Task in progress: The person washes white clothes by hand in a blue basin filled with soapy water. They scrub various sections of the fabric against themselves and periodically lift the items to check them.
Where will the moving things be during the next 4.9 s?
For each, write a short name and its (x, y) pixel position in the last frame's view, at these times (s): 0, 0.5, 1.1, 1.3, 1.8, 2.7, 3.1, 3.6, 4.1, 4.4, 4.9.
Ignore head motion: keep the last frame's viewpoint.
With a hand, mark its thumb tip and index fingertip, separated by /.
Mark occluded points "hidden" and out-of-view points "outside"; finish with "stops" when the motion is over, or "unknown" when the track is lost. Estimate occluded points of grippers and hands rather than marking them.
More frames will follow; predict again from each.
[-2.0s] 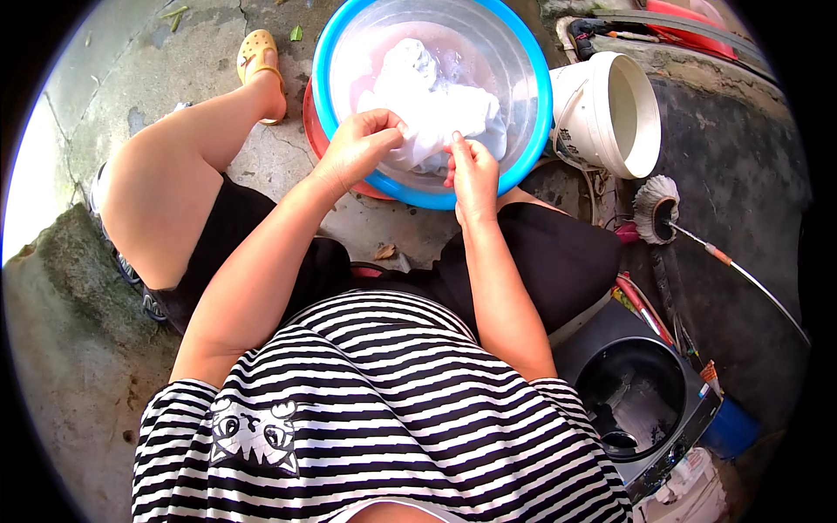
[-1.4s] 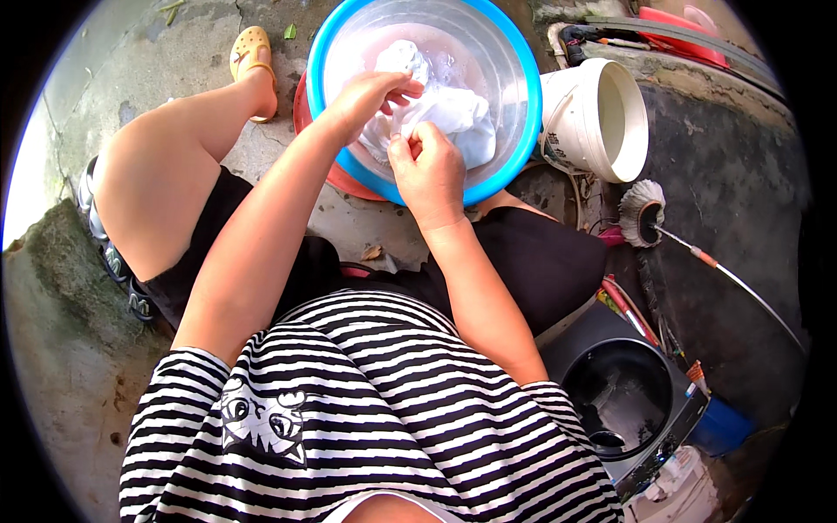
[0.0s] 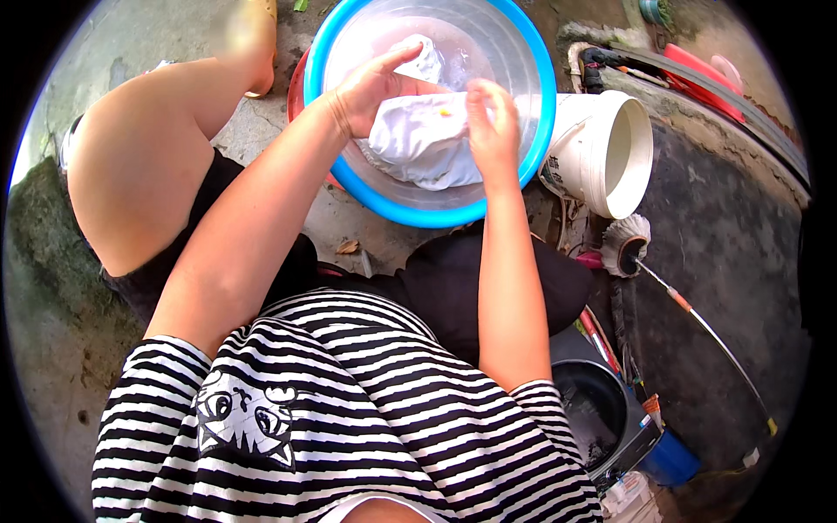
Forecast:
white garment: (421, 128) (422, 129) (402, 106) (404, 97) (400, 96) (397, 93) (398, 96) (408, 104) (431, 128) (404, 90) (398, 102)
left hand: (421, 51)/(453, 100) (434, 54)/(428, 82) (452, 110)/(468, 121) (447, 100)/(459, 111) (448, 109)/(459, 118) (438, 110)/(452, 118) (444, 109)/(452, 118) (461, 125)/(470, 138) (427, 80)/(442, 98) (436, 79)/(449, 93) (442, 105)/(457, 115)
right hand: (461, 94)/(466, 99) (456, 92)/(470, 117) (470, 91)/(460, 117) (442, 110)/(434, 127) (447, 93)/(443, 110) (432, 88)/(432, 112) (441, 89)/(436, 111) (471, 81)/(463, 104) (483, 102)/(481, 106) (424, 98)/(426, 120) (465, 88)/(456, 110)

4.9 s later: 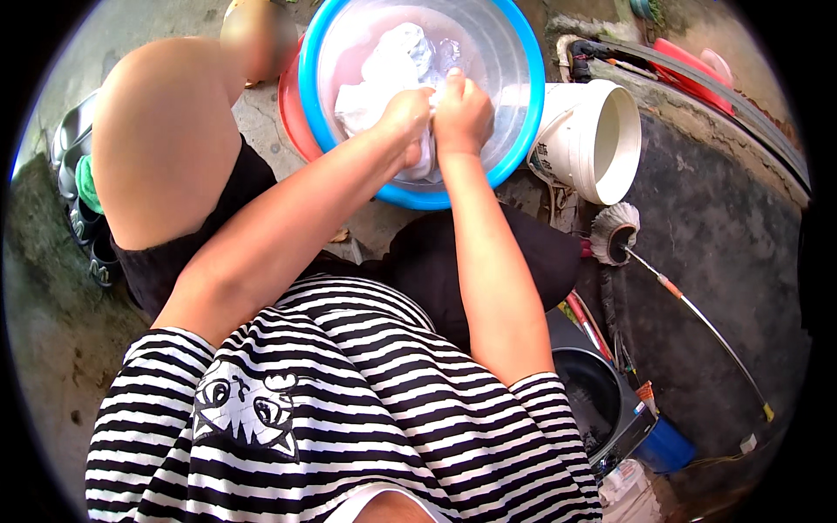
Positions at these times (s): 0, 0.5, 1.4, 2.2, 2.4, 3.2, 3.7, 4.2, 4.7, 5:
white garment: (390, 86) (390, 85) (426, 117) (404, 85) (396, 94) (405, 89) (426, 111) (426, 119) (418, 126) (458, 142)
left hand: (433, 89)/(447, 99) (430, 92)/(443, 103) (421, 58)/(433, 79) (477, 138)/(474, 128) (477, 145)/(470, 141) (500, 96)/(493, 90) (116, 85)/(115, 86) (123, 104)/(119, 103) outside (479, 98)/(468, 101)
right hand: (456, 73)/(447, 95) (451, 78)/(439, 100) (509, 94)/(485, 97) (505, 108)/(482, 101) (509, 111)/(489, 120) (520, 110)/(490, 103) (522, 126)/(499, 117) (517, 126)/(491, 119) (502, 139)/(489, 136) (556, 142)/(544, 136)

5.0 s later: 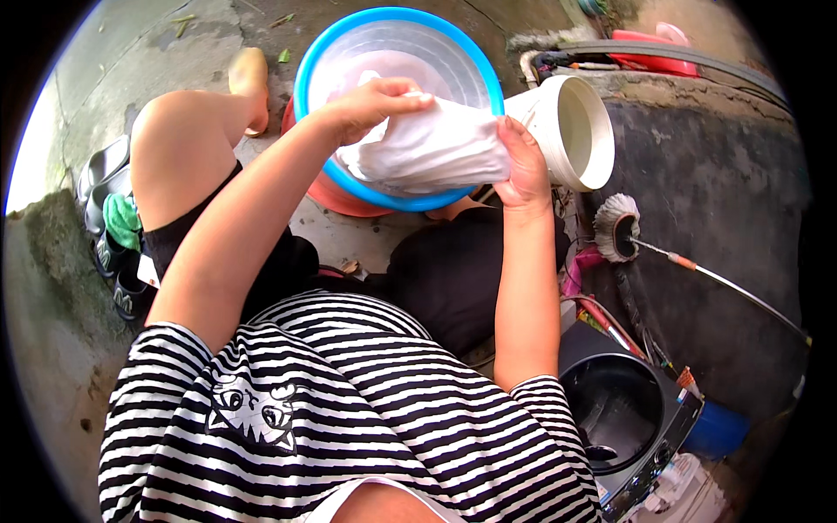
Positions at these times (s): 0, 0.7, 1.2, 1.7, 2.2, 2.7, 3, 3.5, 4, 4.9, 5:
white garment: (425, 141) (385, 118) (388, 126) (405, 146) (391, 130) (387, 126) (388, 129) (377, 121) (383, 127) (412, 141) (413, 141)
left hand: (432, 101)/(428, 109) (421, 90)/(431, 98) (434, 97)/(442, 101) (371, 93)/(384, 104) (392, 89)/(405, 92) (422, 97)/(432, 102) (430, 105)/(438, 109) (412, 100)/(420, 104) (419, 97)/(430, 103) (387, 87)/(374, 87) (385, 84)/(375, 86)
right hand: (505, 122)/(493, 120) (420, 84)/(417, 106) (436, 68)/(437, 92) (417, 92)/(423, 103) (389, 82)/(399, 102) (419, 67)/(426, 88) (422, 69)/(430, 89) (395, 79)/(406, 98) (415, 69)/(425, 89) (419, 95)/(433, 109) (423, 95)/(434, 108)

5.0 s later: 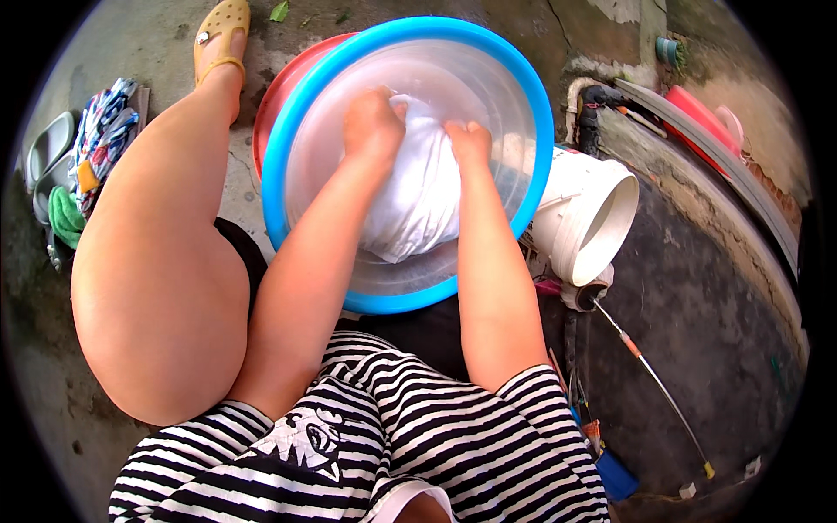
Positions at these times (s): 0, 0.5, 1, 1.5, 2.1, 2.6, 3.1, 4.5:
white garment: (413, 183) (389, 168) (381, 166) (386, 173) (418, 183) (410, 190) (392, 169) (442, 204)
left hand: (402, 103)/(387, 97) (455, 131)/(467, 137) (437, 134)/(448, 140) (458, 138)/(465, 145) (443, 86)/(423, 82) (440, 92)/(432, 94) (455, 130)/(467, 140) (460, 118)/(474, 103)
right hand: (446, 116)/(452, 134) (468, 106)/(469, 134) (429, 141)/(426, 159) (462, 119)/(461, 141) (471, 106)/(460, 129) (431, 93)/(425, 105) (473, 107)/(467, 130) (556, 202)/(536, 189)

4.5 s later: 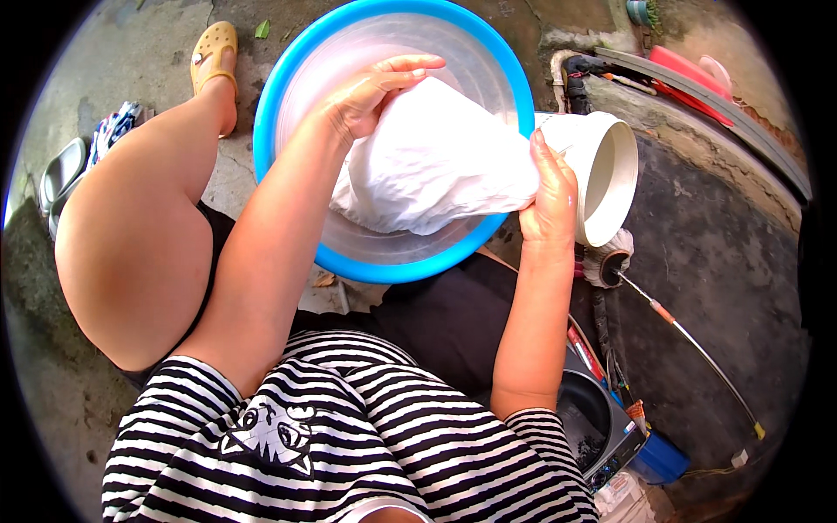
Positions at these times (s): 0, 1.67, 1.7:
white garment: (429, 160) (405, 154) (406, 153)
left hand: (429, 76)/(442, 64) (363, 130)/(352, 134) (361, 129)/(350, 133)
right hand: (539, 136)/(519, 132) (484, 137)/(485, 131) (471, 142)/(471, 136)

